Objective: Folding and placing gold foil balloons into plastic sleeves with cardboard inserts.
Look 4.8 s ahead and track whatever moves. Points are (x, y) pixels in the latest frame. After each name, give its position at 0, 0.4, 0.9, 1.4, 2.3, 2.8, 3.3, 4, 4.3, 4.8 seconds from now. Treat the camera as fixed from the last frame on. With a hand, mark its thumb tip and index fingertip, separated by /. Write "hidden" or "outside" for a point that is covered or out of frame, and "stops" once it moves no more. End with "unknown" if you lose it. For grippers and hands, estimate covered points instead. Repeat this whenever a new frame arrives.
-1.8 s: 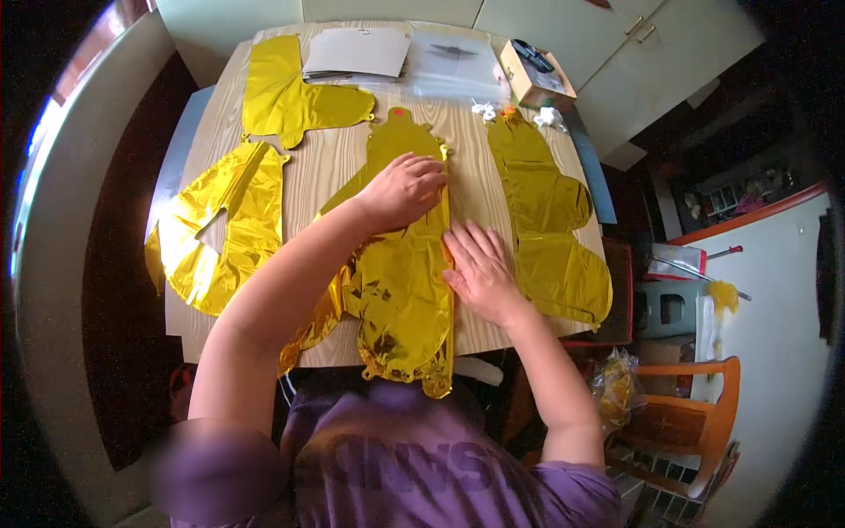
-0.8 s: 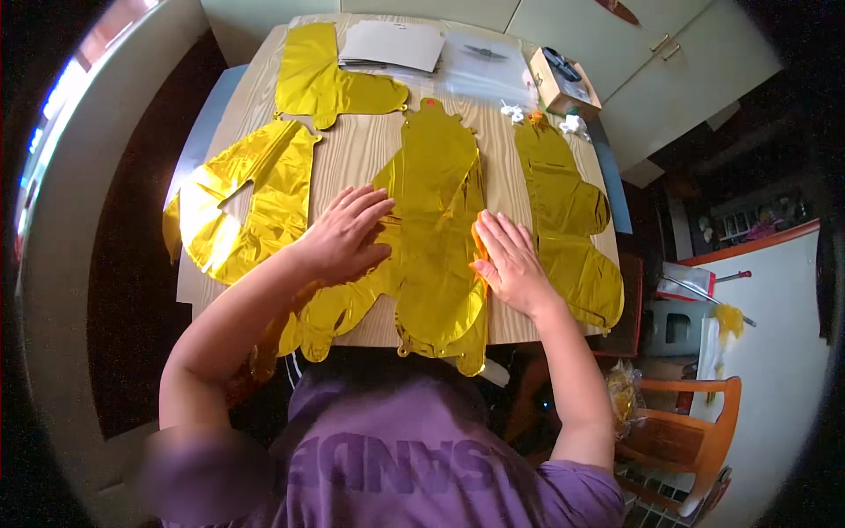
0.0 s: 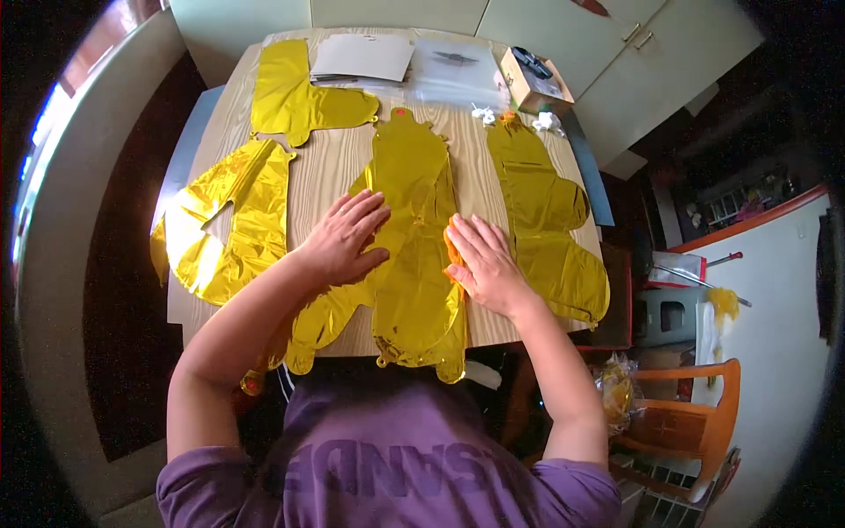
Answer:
left hand: (382, 255)/(384, 207) (381, 258)/(386, 209) (394, 194)/(383, 154) (396, 198)/(388, 158) (397, 197)/(389, 159) (444, 217)/(459, 199) (443, 185)/(453, 170) (437, 165)/(440, 140) (330, 360)/(334, 300) (316, 347)/(317, 332)
right hand: (451, 268)/(453, 229) (448, 269)/(448, 228) (449, 251)/(452, 214) (449, 259)/(452, 219) (448, 260)/(450, 219) (448, 261)/(452, 223) (449, 265)/(450, 225) (463, 330)/(459, 293) (454, 292)/(452, 266) (431, 280)/(431, 268)

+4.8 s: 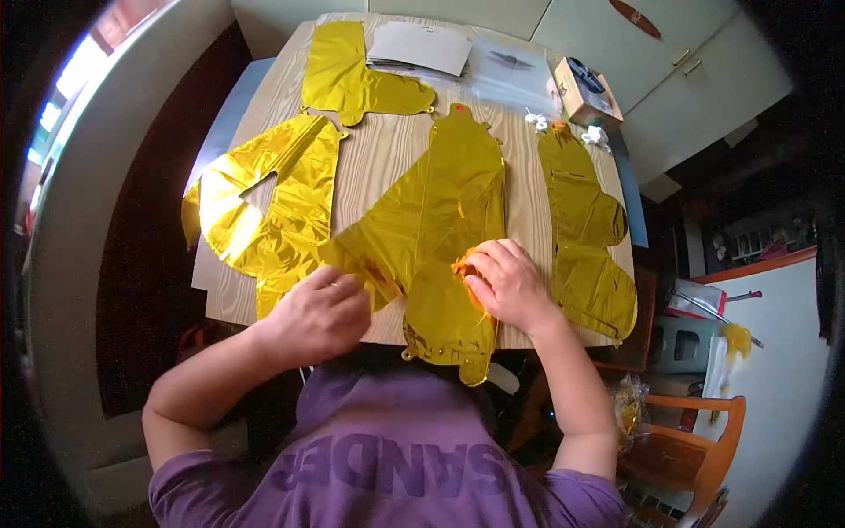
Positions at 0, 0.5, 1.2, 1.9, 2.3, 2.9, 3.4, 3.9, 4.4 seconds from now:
gold foil letter balloon: (449, 240) (448, 237) (452, 237) (459, 240) (462, 237) (464, 233) stops
left hand: (350, 329)/(353, 315) (374, 216)/(380, 187) (387, 241)/(396, 219) (415, 249)/(427, 205) (424, 256)/(426, 200) (426, 217)/(427, 171) (442, 223)/(444, 167) (441, 261)/(430, 202) (449, 263)/(438, 209)
right hand: (473, 278)/(474, 265) (485, 265)/(483, 259) (483, 265)/(482, 253) (480, 273)/(471, 249) (421, 311)/(419, 276) (414, 312)/(419, 279) (443, 302)/(448, 270) (487, 229)/(494, 210) (441, 78)/(445, 71)

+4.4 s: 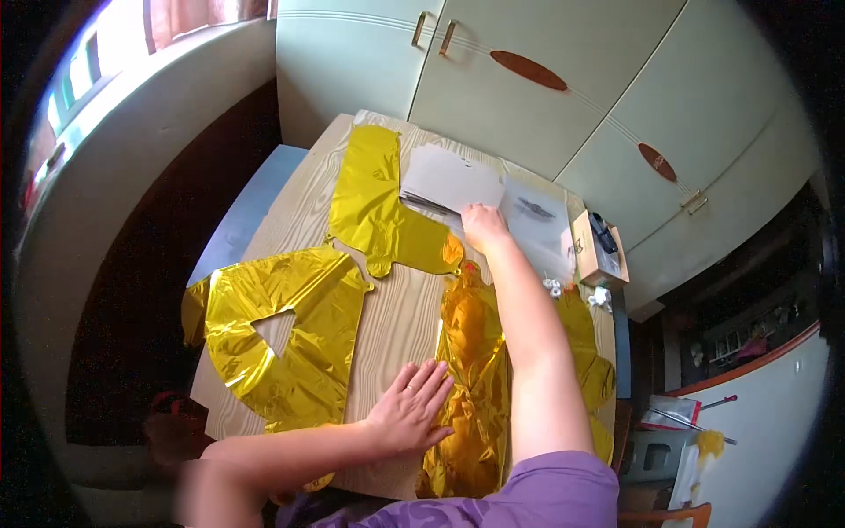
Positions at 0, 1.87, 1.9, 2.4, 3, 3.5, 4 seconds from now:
cardboard insert printed FALL: (453, 180) (469, 183) (475, 183) (553, 351) (473, 398) stops
left hand: (451, 428)/(447, 375) (449, 427)/(448, 376) (450, 428)/(448, 377) (421, 383)/(415, 336) (412, 431)/(436, 404) (452, 402)/(467, 380) (548, 358)/(551, 349)
right hand: (465, 220)/(469, 212) (481, 209)/(481, 210) (486, 204)/(485, 207) (533, 406)/(527, 404) (500, 497)/(496, 483) (550, 451)/(550, 427) (594, 289)/(599, 289)

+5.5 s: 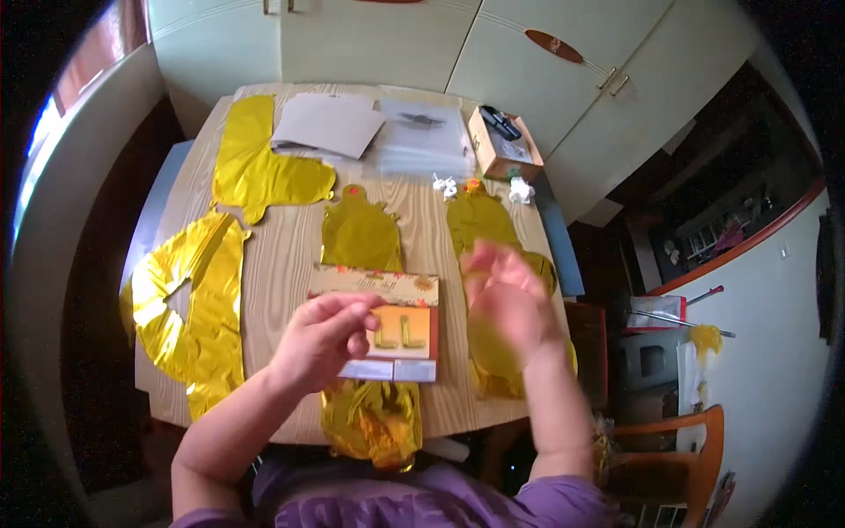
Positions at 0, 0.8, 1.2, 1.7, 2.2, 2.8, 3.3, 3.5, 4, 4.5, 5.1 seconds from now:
gold foil letter balloon: (367, 327) (367, 327) (367, 327) (367, 327) (370, 350) (369, 398) (368, 386) (369, 388) (374, 400) (375, 404) (379, 383)
cardboard insert printed FALL: (375, 323) (375, 323) (375, 323) (375, 323) (367, 327) (366, 378) (365, 377) (366, 376) (369, 385) (373, 391) (371, 393)
left hand: (356, 305)/(373, 299) (344, 435)/(366, 381) (282, 371)/(286, 299) (330, 407)/(334, 370) (318, 401)/(328, 371) (333, 440)/(340, 423) (330, 432)/(334, 422) (333, 432)/(336, 420) (328, 436)/(334, 428) (328, 441)/(330, 433) (329, 435)/(325, 426)
right hand: (496, 271)/(479, 256) (323, 451)/(342, 355) (385, 460)/(385, 443) (437, 334)/(446, 306) (419, 435)/(406, 425) (413, 492)/(403, 491) (443, 433)/(423, 419) (423, 441)/(416, 432) (423, 440)/(414, 430) (424, 439)/(416, 430) (413, 439)/(422, 420)

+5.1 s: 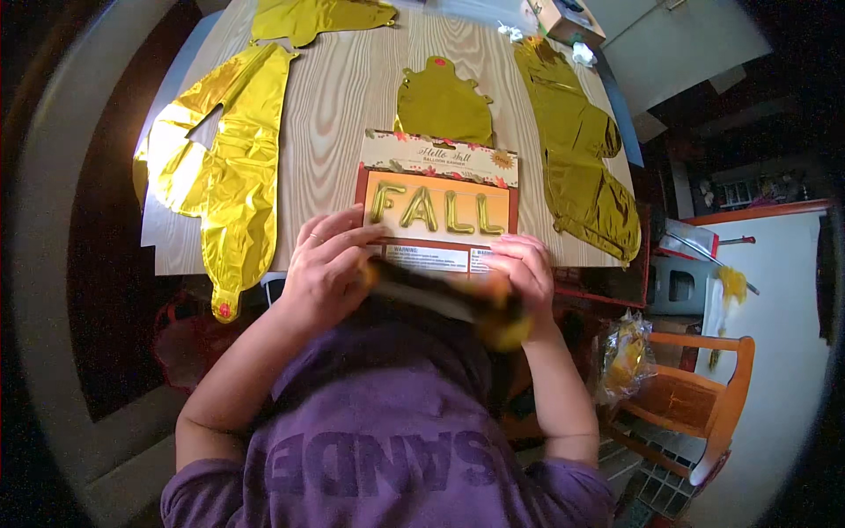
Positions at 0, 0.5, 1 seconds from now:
gold foil letter balloon: (441, 205) (438, 192) (427, 185)
left hand: (377, 268)/(375, 251) (371, 264)/(390, 237) (347, 251)/(350, 214)
right hand: (477, 277)/(493, 247) (480, 273)/(484, 256) (440, 277)/(438, 261)

